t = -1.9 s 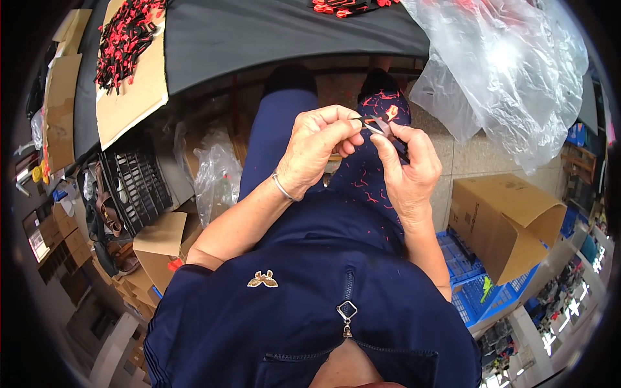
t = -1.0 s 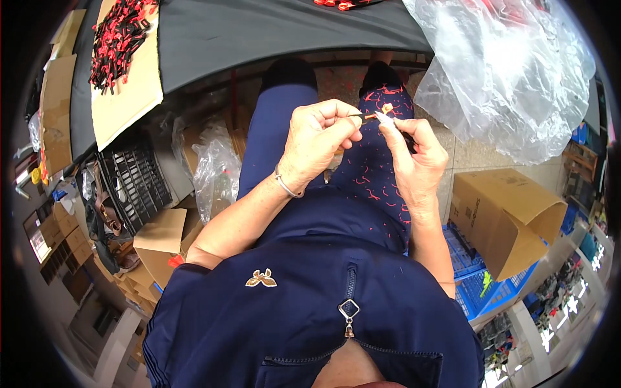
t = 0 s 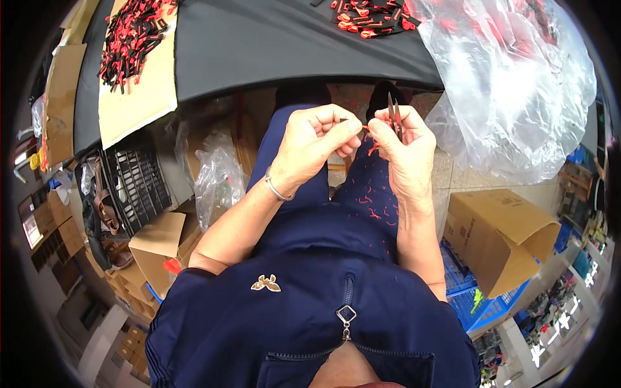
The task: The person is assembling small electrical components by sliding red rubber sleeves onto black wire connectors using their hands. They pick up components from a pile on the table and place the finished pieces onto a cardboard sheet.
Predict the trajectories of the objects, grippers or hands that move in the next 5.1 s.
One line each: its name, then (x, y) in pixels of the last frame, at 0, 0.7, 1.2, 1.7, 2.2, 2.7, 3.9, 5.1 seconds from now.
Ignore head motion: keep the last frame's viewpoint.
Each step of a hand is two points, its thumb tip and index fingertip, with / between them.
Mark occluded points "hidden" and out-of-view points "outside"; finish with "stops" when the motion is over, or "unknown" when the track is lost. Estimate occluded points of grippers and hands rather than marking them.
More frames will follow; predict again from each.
small metal thread snips: (395, 116) (389, 153) (390, 150) (387, 152) (383, 150) (384, 138) (419, 140) (384, 35)
small black and red piece: (365, 127) (367, 144) (370, 145) (366, 145) (364, 145) (363, 133) hidden hidden
small black and red piece: hidden hidden hidden hidden hidden hidden outside (341, 64)
left hand: (355, 121)/(358, 127) (359, 132)/(359, 142) (363, 130)/(363, 140) (357, 131)/(363, 143) (359, 132)/(361, 143) (356, 124)/(357, 134) outside (333, 52)/(344, 63)
right hand: (371, 126)/(379, 113) (380, 159)/(396, 149) (383, 154)/(398, 147) (381, 159)/(396, 151) (379, 158)/(393, 150) (382, 141)/(395, 136) (411, 138)/(416, 134) (368, 37)/(363, 38)

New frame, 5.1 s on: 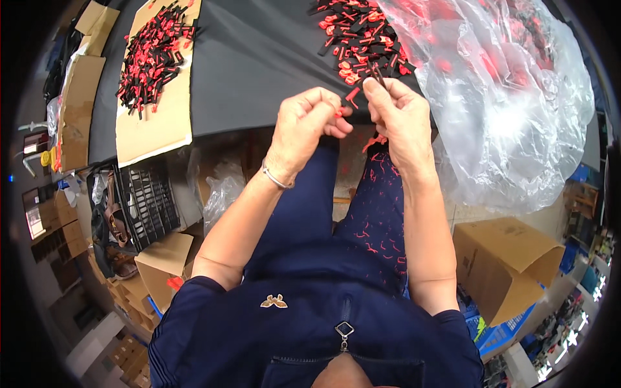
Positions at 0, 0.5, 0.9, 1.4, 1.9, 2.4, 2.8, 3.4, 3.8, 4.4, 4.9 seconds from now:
small metal thread snips: (380, 81) (398, 145) (416, 193) (400, 190) (406, 186) (403, 185) (399, 195) (400, 191) (401, 192) (399, 191) (401, 197)
small black and red piece: (342, 111) (374, 149) (374, 169) (383, 172) (381, 175) (381, 188) (377, 185) (383, 181) (385, 179) (381, 180) (388, 187)
left hand: (334, 99)/(344, 109) (363, 160)/(363, 152) (360, 182)/(364, 171) (369, 185)/(374, 178) (368, 186)/(373, 180) (373, 189)/(376, 185) (367, 188)/(373, 185) (376, 188)/(380, 180) (377, 189)/(381, 180) (375, 189)/(379, 180) (383, 195)/(385, 184)
right hand: (365, 85)/(362, 84) (378, 150)/(377, 154) (397, 185)/(401, 183) (388, 192)/(406, 188) (393, 185)/(406, 184) (385, 181)/(394, 173) (387, 198)/(402, 191) (390, 193)/(401, 189) (391, 193)/(396, 188) (389, 191)/(397, 188) (388, 192)/(393, 192)

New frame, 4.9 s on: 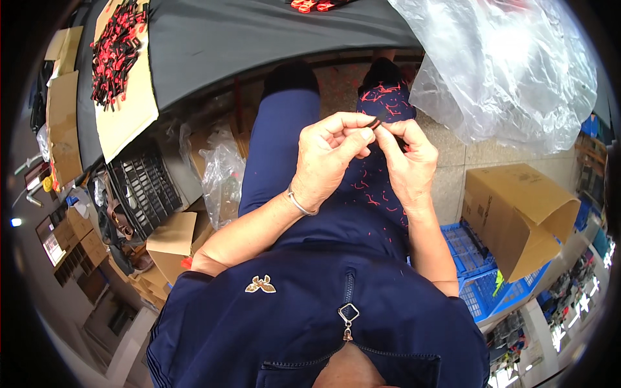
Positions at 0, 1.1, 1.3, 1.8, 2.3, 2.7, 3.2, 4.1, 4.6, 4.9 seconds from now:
small metal thread snips: (394, 135) (385, 109) (384, 110) (385, 111) (368, 97) (381, 112) (398, 114) (382, 119) (377, 102) (384, 110)
small black and red piece: hidden outside outside outside (342, 82) (360, 100) (356, 98) (365, 110) (358, 116) (362, 120)
left hand: (369, 133)/(371, 121) (119, 39)/(112, 31) outside (248, 6)/(241, 6) (316, 96)/(324, 90) (340, 106)/(346, 105) (345, 108)/(347, 105) (345, 110)/(352, 112) (348, 135)/(354, 127) (350, 131)/(353, 129)
right hand: (377, 130)/(383, 130) (377, 112)/(381, 106) (373, 112)/(378, 107) (374, 110)/(380, 107) (355, 103)/(376, 86) (368, 116)/(390, 104) (399, 132)/(400, 113) (374, 121)/(388, 117) (361, 111)/(368, 93) (363, 111)/(377, 90)

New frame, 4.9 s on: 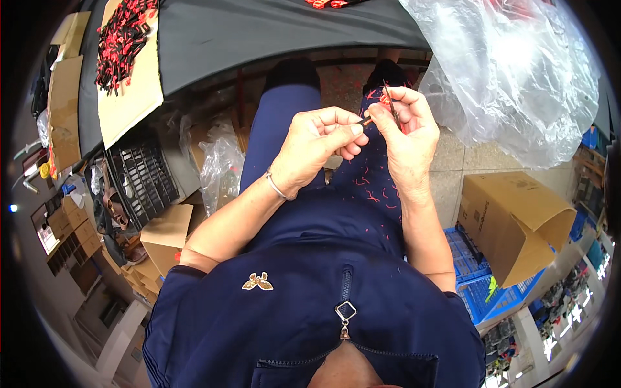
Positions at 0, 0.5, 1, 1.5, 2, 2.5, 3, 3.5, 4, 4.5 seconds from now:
small metal thread snips: (393, 109) (389, 130) (385, 124) (391, 110) (391, 106) (398, 110) (400, 104) (399, 115) (394, 123) (407, 120)
small black and red piece: (371, 117) (377, 107) (371, 104) (207, 17) hidden hidden hidden hidden hidden hidden
small black and red piece: hidden hidden hidden hidden hidden outside (304, 12) (379, 97) (382, 104) (373, 98)
left hand: (359, 128)/(361, 127) (358, 121)/(363, 121) (350, 118)/(359, 119) (199, 41)/(206, 34) outside outside (294, 20)/(301, 15) (352, 109)/(361, 103) stops
right hand: (373, 108)/(387, 89) (376, 131)/(394, 124) (374, 127)/(390, 124) (382, 113)/(389, 108) (379, 109)/(386, 102) (385, 110)/(395, 106) (389, 103)/(398, 99) (382, 116)/(408, 105) (378, 126)/(403, 115) (392, 126)/(408, 118)

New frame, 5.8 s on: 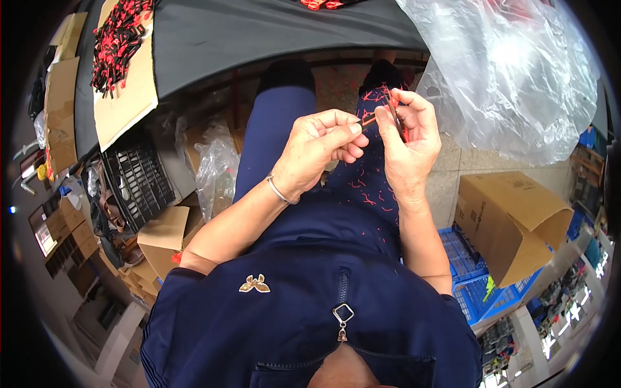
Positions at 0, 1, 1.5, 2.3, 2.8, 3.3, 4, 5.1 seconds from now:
small metal thread snips: (395, 114) (384, 133) (376, 124) (391, 108) (388, 118) (400, 111) (381, 103) (405, 115)
small black and red piece: (370, 121) (374, 124) (359, 114) hidden hidden hidden hidden hidden
small black and red piece: hidden hidden hidden hidden outside outside (356, 90) (360, 110)
left hand: (356, 126)/(359, 126) (355, 123)/(358, 128) (351, 129)/(355, 127) (207, 13)/(211, 4) outside outside (340, 99)/(347, 91) (351, 113)/(357, 111)
right hand: (377, 113)/(396, 92) (374, 135)/(392, 133) (363, 124)/(366, 116) (376, 99)/(378, 107) (372, 110)/(377, 120) (382, 101)/(387, 111) (366, 108)/(390, 97) (429, 118)/(400, 112)

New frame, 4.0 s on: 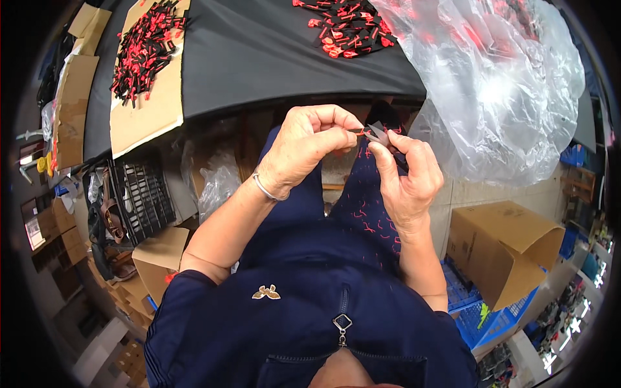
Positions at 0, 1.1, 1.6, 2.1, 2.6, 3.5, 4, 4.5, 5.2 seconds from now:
small metal thread snips: (385, 142) (404, 152) (394, 151) (411, 156) (396, 163) (393, 163) (391, 165) (397, 157) (406, 143)
small black and red piece: (366, 130) (365, 147) (374, 149) (372, 148) (372, 152) (373, 153) (375, 155) (375, 162) hidden
left hand: (353, 137)/(358, 131) (358, 149)/(363, 148) (365, 155)/(369, 146) (361, 153)/(364, 151) (360, 158)/(366, 154) (362, 159)/(368, 155) (365, 161)/(372, 158) (374, 168)/(371, 162) (164, 35)/(154, 24)
right hand: (373, 145)/(393, 137) (423, 153)/(399, 149) (377, 150)/(379, 153) (395, 157)/(413, 143) (386, 165)/(403, 160) (385, 167)/(401, 162) (383, 168)/(397, 165) (379, 156)/(381, 156) (391, 137)/(392, 148)

